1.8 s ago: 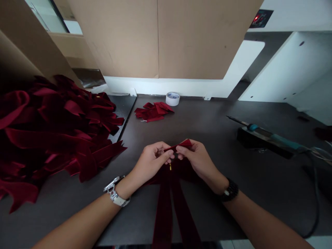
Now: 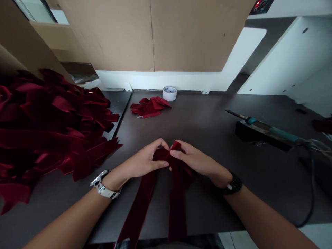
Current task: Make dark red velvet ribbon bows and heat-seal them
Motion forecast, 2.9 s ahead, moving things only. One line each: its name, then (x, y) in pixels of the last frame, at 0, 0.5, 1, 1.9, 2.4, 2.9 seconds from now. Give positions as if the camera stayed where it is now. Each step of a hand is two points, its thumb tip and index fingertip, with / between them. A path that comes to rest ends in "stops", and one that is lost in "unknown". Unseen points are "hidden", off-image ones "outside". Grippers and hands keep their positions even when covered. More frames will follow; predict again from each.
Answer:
dark red velvet bow: (168, 159) (170, 155) (176, 159) (163, 159) (165, 157) (167, 154)
short red velvet strip: (175, 147) (175, 145) (173, 151) (168, 154) (168, 151) (170, 149)
left hand: (169, 163)/(168, 154) (169, 160)/(168, 150) (171, 163)/(175, 159) (170, 151)/(168, 155) (170, 152)/(167, 156) (173, 153)/(169, 152)
right hand: (168, 151)/(171, 155) (168, 146)/(171, 151) (172, 148)/(169, 144) (166, 159)/(170, 164) (167, 154)/(175, 155) (170, 148)/(172, 150)

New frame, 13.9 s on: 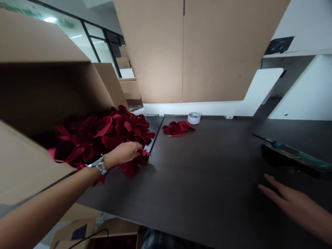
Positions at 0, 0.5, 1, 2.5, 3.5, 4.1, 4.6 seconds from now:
dark red velvet bow: (136, 158) (150, 157) (174, 155) (191, 182) stops
short red velvet strip: hidden hidden hidden hidden (179, 131) (196, 149) (193, 149)

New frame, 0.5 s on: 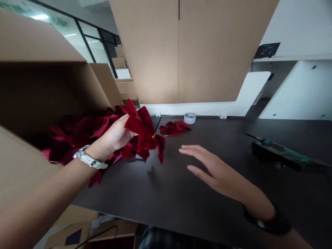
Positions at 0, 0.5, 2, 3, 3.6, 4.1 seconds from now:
dark red velvet bow: (147, 156) (171, 153) (187, 180) stops
short red velvet strip: hidden hidden hidden (175, 131) (192, 147) (189, 148)
right hand: (190, 168)/(180, 153) (174, 166)/(174, 140) (185, 181)/(180, 177) (191, 154)/(190, 158) (193, 148)/(196, 152) (192, 151)/(194, 145)

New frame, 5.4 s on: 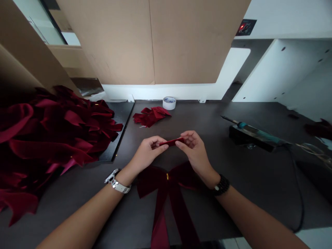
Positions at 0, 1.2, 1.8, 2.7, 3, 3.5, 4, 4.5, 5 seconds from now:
dark red velvet bow: (168, 181) (168, 181) (168, 179) (168, 169) (169, 164) (168, 159) (170, 156) (171, 156) (174, 158)
short red velvet strip: (172, 142) (174, 141) (172, 163) (171, 161) (172, 153) (171, 150) (173, 147) stops
left hand: (169, 146)/(167, 147) (171, 146)/(168, 148) (168, 178)/(165, 169) (171, 162)/(170, 159) (172, 167)/(170, 157) (170, 162)/(168, 154) (170, 159)/(167, 149) (172, 159)/(170, 150) (170, 158)/(175, 153)
right hand: (175, 142)/(182, 137) (174, 143)/(172, 141) (173, 163)/(171, 161) (170, 163)/(170, 161) (170, 158)/(168, 157) (169, 152)/(169, 154) (171, 147)/(173, 150) stops

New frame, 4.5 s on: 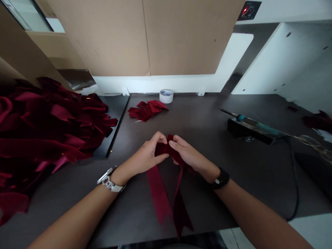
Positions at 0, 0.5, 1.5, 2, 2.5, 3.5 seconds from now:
short red velvet strip: (170, 141) (169, 140) (161, 147) (161, 144) (165, 144) (169, 143)
left hand: (168, 154)/(166, 145) (166, 153)/(171, 148) (164, 148)/(164, 148) (162, 142)/(158, 147) (168, 145)/(163, 147) (170, 144)/(166, 144)
right hand: (168, 142)/(171, 146) (167, 143)/(169, 144) (167, 152)/(164, 149) (165, 151)/(163, 150) (166, 148)/(167, 151) (169, 145)/(173, 143)

